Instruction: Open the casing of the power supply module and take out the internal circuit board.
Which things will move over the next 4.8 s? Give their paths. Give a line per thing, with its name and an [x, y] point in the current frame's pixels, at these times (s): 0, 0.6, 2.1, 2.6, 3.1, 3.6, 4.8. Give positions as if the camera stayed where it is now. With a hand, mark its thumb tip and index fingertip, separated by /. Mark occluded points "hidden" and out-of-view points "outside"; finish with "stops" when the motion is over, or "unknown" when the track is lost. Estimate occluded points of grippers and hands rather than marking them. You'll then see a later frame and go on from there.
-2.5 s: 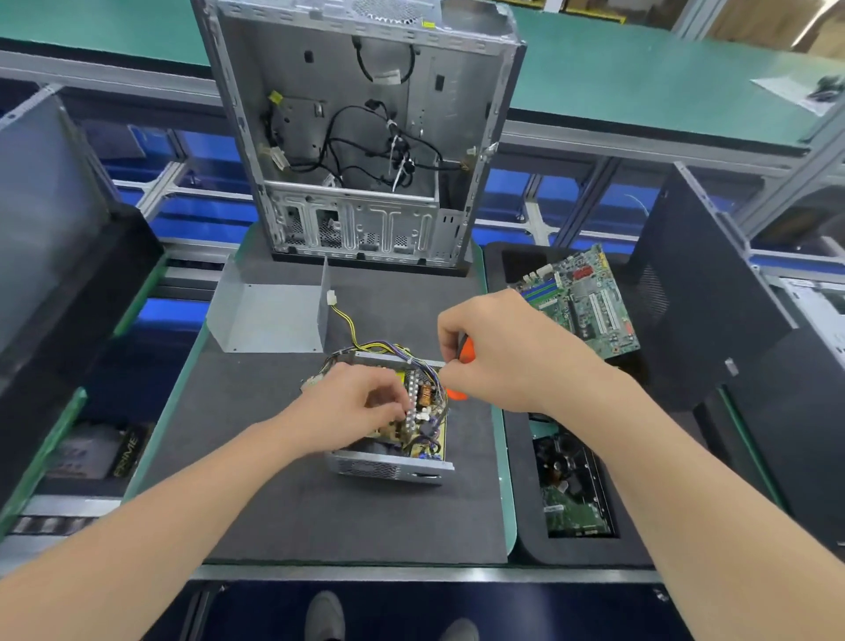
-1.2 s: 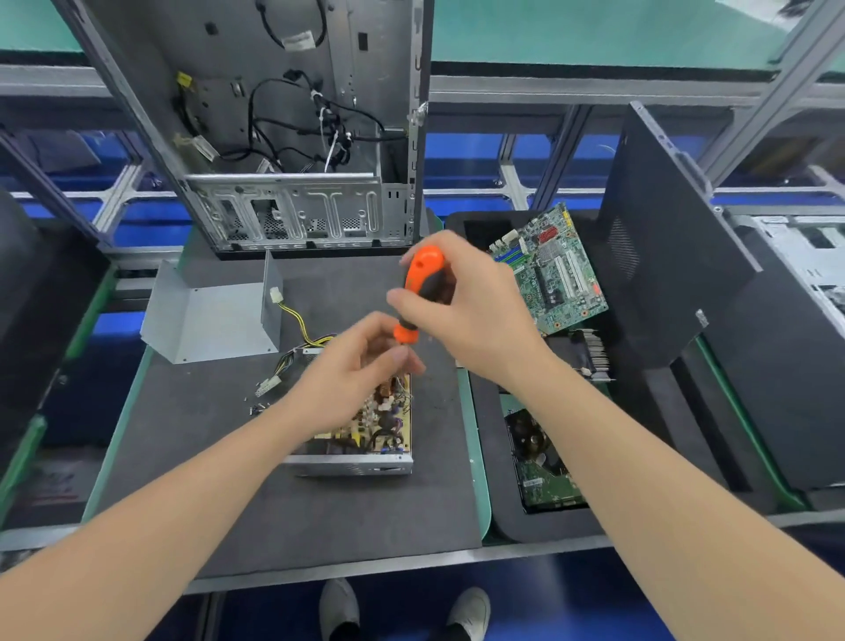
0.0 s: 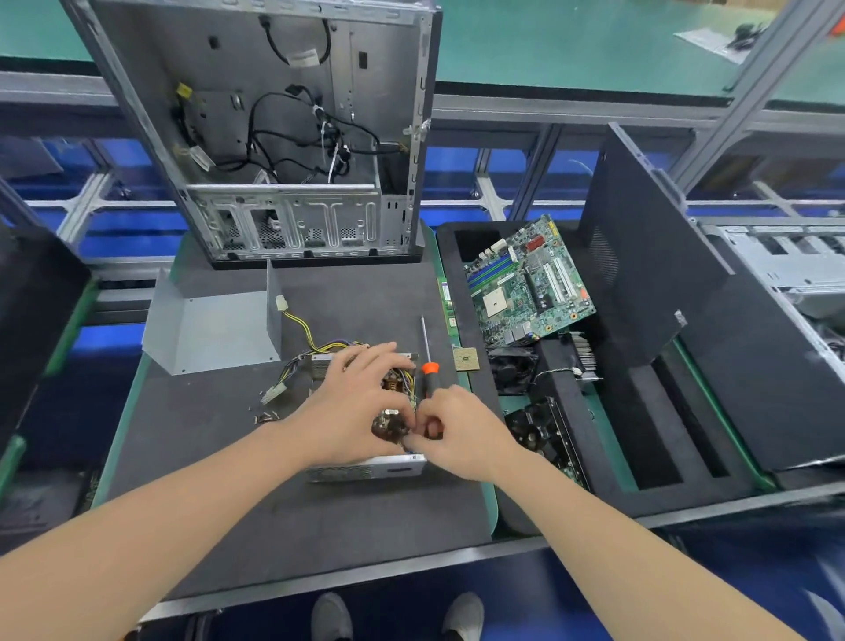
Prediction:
orange and black screwdriver: [430, 377] [428, 374] [437, 371] [440, 371] [438, 369] [447, 375] [400, 342]
left hand: [416, 447]/[407, 424] [416, 444]/[396, 425] [378, 406]/[390, 412] [377, 404]/[392, 406] [376, 406]/[395, 406] [369, 410]/[387, 418] [335, 410]/[388, 434]
right hand: [410, 441]/[426, 444] [413, 438]/[425, 439] [414, 439]/[423, 438] [416, 436]/[423, 437] [416, 433]/[424, 430] [425, 397]/[451, 378] [381, 351]/[384, 320]

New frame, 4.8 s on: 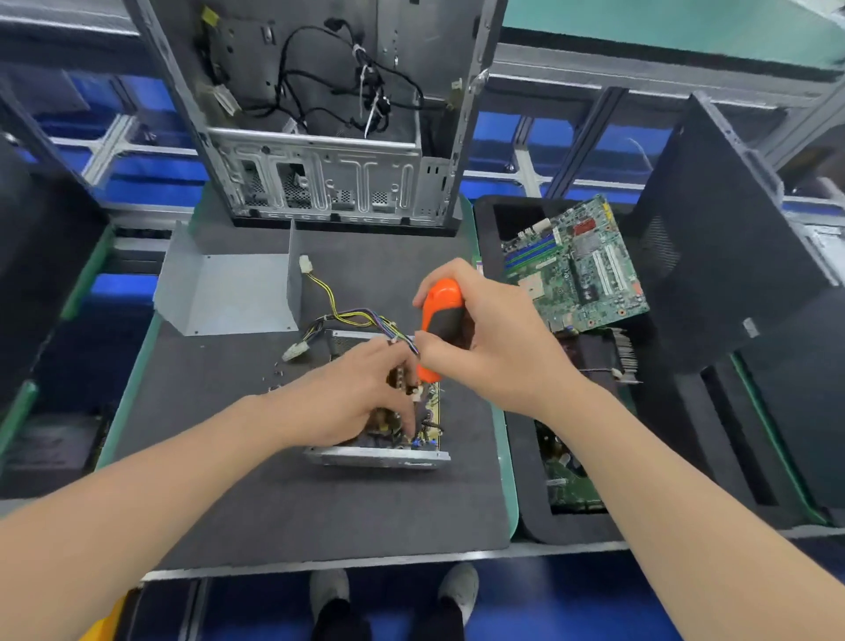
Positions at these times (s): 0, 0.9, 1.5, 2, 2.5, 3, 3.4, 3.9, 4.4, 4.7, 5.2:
orange and black screwdriver: [438, 330] [430, 367] [422, 374] [423, 381] [425, 372] [424, 385] [423, 396] [422, 409] [421, 414] [420, 418] [429, 412]
left hand: [356, 394]/[410, 425] [360, 386]/[398, 410] [382, 398]/[386, 397] [417, 430]/[416, 426] [425, 420]/[423, 427] [416, 420]/[416, 438] [411, 425]/[416, 449] [429, 421]/[429, 437] [431, 424]/[431, 437] [433, 423]/[432, 435] [424, 425]/[429, 423]
right hand: [416, 339]/[423, 304] [409, 385]/[412, 348] [409, 397]/[404, 361] [400, 409]/[413, 386] [410, 400]/[422, 381] [396, 364]/[409, 370] [381, 415]/[391, 400] [388, 425]/[411, 403] [397, 379]/[409, 378] [392, 431]/[400, 413] [406, 436]/[414, 418]

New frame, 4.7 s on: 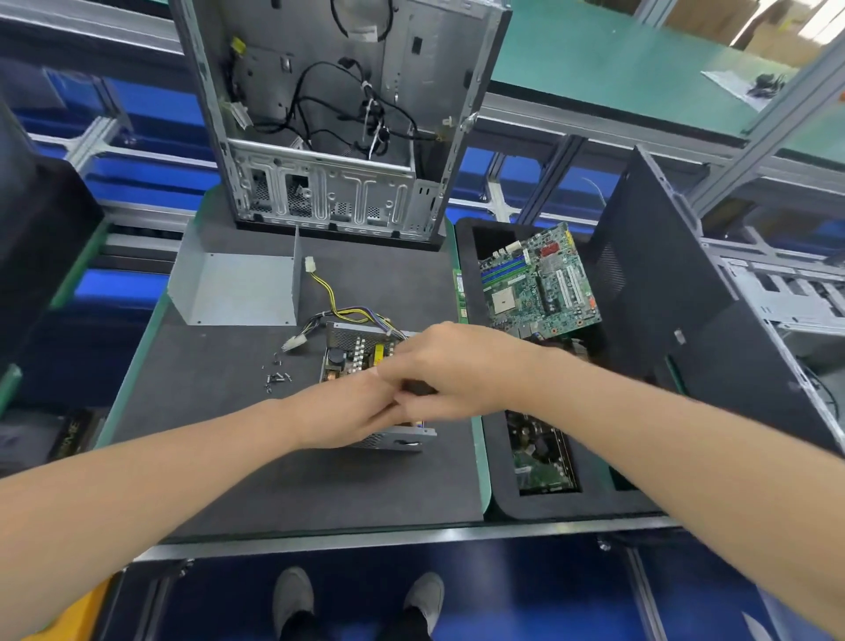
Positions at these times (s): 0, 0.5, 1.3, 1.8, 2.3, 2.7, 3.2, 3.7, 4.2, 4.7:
orange and black screwdriver: [417, 389] [425, 384] [420, 397] [411, 375] [416, 384] [420, 391] [407, 363] [415, 364] [409, 366] [417, 351]
left hand: [426, 396]/[423, 410] [415, 402]/[419, 403] [417, 406]/[412, 418] [416, 399]/[414, 411] [415, 396]/[405, 415] [417, 395]/[422, 408] [421, 405]/[416, 411] [402, 388]/[405, 388] [402, 387]/[393, 390] [390, 391]/[413, 370]
right hand: [394, 398]/[399, 385] [405, 403]/[412, 389] [413, 410]/[409, 405] [393, 387]/[399, 376] [382, 348]/[418, 354] [428, 384]/[414, 395] [389, 365]/[406, 360] [390, 383]/[399, 362] [421, 370]/[389, 365] [399, 350]/[409, 338]

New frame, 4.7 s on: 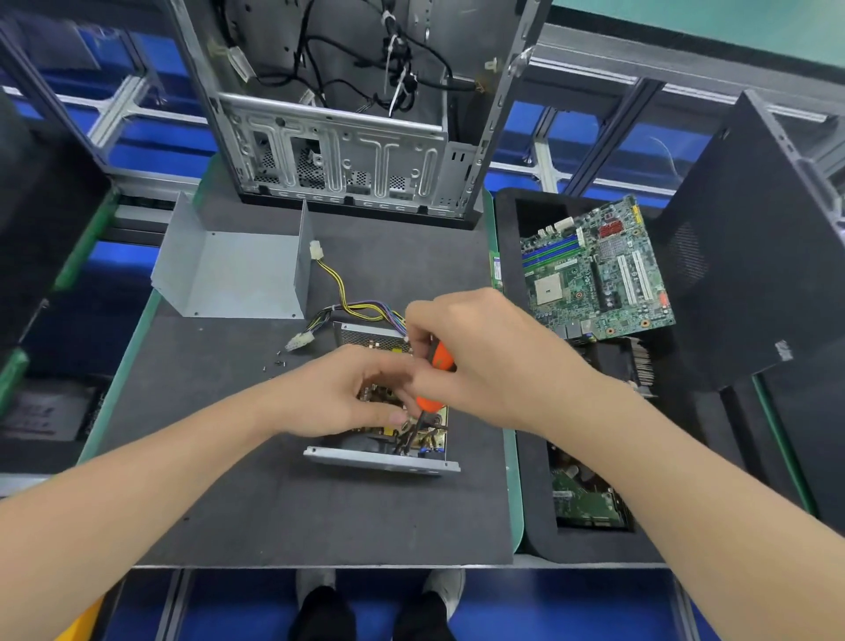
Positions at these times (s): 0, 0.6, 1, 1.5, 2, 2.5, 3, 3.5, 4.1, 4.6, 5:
orange and black screwdriver: [436, 377] [482, 334] [494, 304] [394, 264] [412, 281] [475, 238] [483, 340] [515, 362] stops
power supply circuit board with wires: [393, 416] [393, 416] [393, 416] [393, 416] [393, 416] [393, 416] [393, 416] [393, 416] [393, 416] [393, 405] [407, 398]
left hand: [404, 412]/[433, 390] [421, 427]/[430, 409] [415, 385]/[415, 385] [273, 394]/[263, 394] [282, 407]/[272, 390] [357, 306]/[360, 311] [442, 321]/[446, 324] [384, 321]/[399, 316] [338, 381]/[349, 377] [356, 396]/[354, 397] [375, 444]/[373, 428]
right hand: [414, 373]/[427, 359] [483, 303]/[501, 300] [512, 268]/[529, 268] [332, 268]/[372, 268] [349, 286]/[387, 285] [456, 195]/[487, 208] [490, 364]/[503, 376] [462, 383]/[475, 386] [401, 389]/[420, 393] [423, 390]/[450, 405] [423, 392]/[450, 412]

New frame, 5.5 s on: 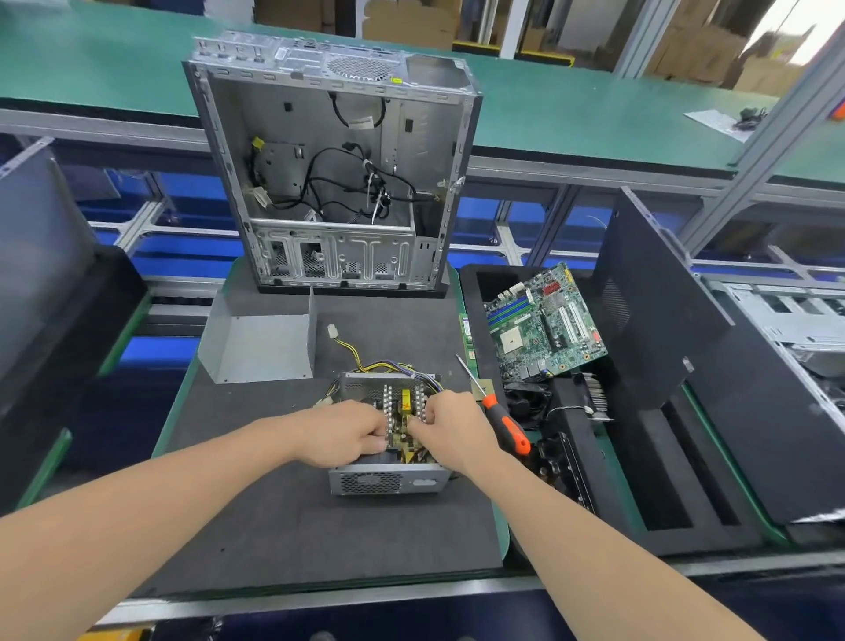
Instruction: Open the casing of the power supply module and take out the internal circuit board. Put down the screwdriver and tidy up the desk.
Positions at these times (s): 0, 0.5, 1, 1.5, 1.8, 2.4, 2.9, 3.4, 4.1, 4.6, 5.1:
power supply circuit board with wires: [403, 423] [400, 433] [400, 433] [400, 433] [400, 433] [400, 433] [403, 432] [406, 429] [413, 442] [413, 431] [427, 432]
metal power supply casing base: [389, 470] [389, 470] [389, 470] [389, 470] [389, 470] [389, 470] [392, 470] [388, 469] [369, 475] [390, 473] [389, 471]
small black cooling fan: [372, 457] [363, 435] [306, 339] [271, 327] [284, 340] [266, 342] stops
left hand: [382, 441]/[367, 445] [378, 390]/[359, 405] [299, 305]/[288, 322] [224, 342]/[230, 341] [236, 353]/[244, 346] [310, 341]/[303, 341] [368, 391]/[377, 369] [372, 380]/[422, 338] [410, 461]/[453, 397] [383, 493]/[427, 376] [396, 479]/[416, 373]
right hand: [416, 420]/[438, 434] [412, 420]/[436, 435] [372, 336]/[372, 369] [293, 300]/[290, 299] [302, 313]/[294, 313] [365, 313]/[362, 318] [412, 406]/[450, 394] [446, 395]/[438, 392] [423, 419]/[435, 385] [427, 417]/[445, 398] [437, 418]/[458, 405]

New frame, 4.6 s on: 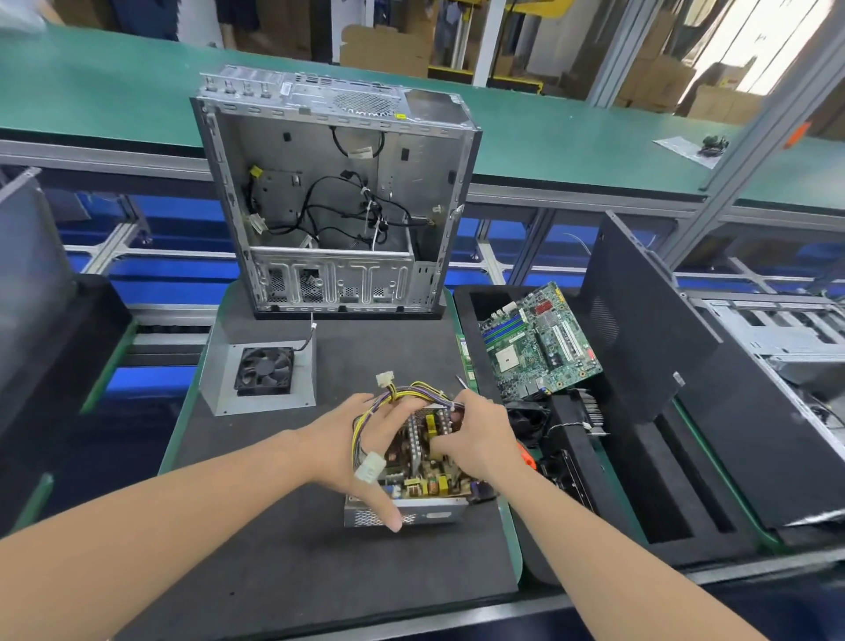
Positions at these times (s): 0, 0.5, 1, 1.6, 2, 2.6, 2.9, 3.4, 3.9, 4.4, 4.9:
power supply circuit board with wires: [422, 457] [436, 457] [459, 454] [511, 425] [465, 349] [380, 348] [379, 354] [380, 355] [385, 358] [383, 353] [396, 354]
metal power supply casing base: [401, 502] [399, 499] [399, 485] [401, 471] stops
left hand: [404, 526]/[439, 402] [414, 510]/[425, 399] [418, 494]/[417, 414] [426, 407]/[400, 413] [411, 333]/[426, 321] [355, 309]/[364, 317] [349, 317]/[366, 322] [344, 332]/[344, 318] [360, 353]/[351, 331] [366, 323]/[357, 309] [384, 350]/[394, 301]
right hand: [438, 443]/[456, 423] [448, 444]/[469, 430] [475, 439]/[496, 424] [519, 409]/[545, 395] [480, 334]/[504, 318] [385, 331]/[403, 320] [384, 340]/[403, 326] [403, 310]/[402, 314] [412, 314]/[407, 315] [374, 311]/[382, 313] [439, 307]/[444, 318]

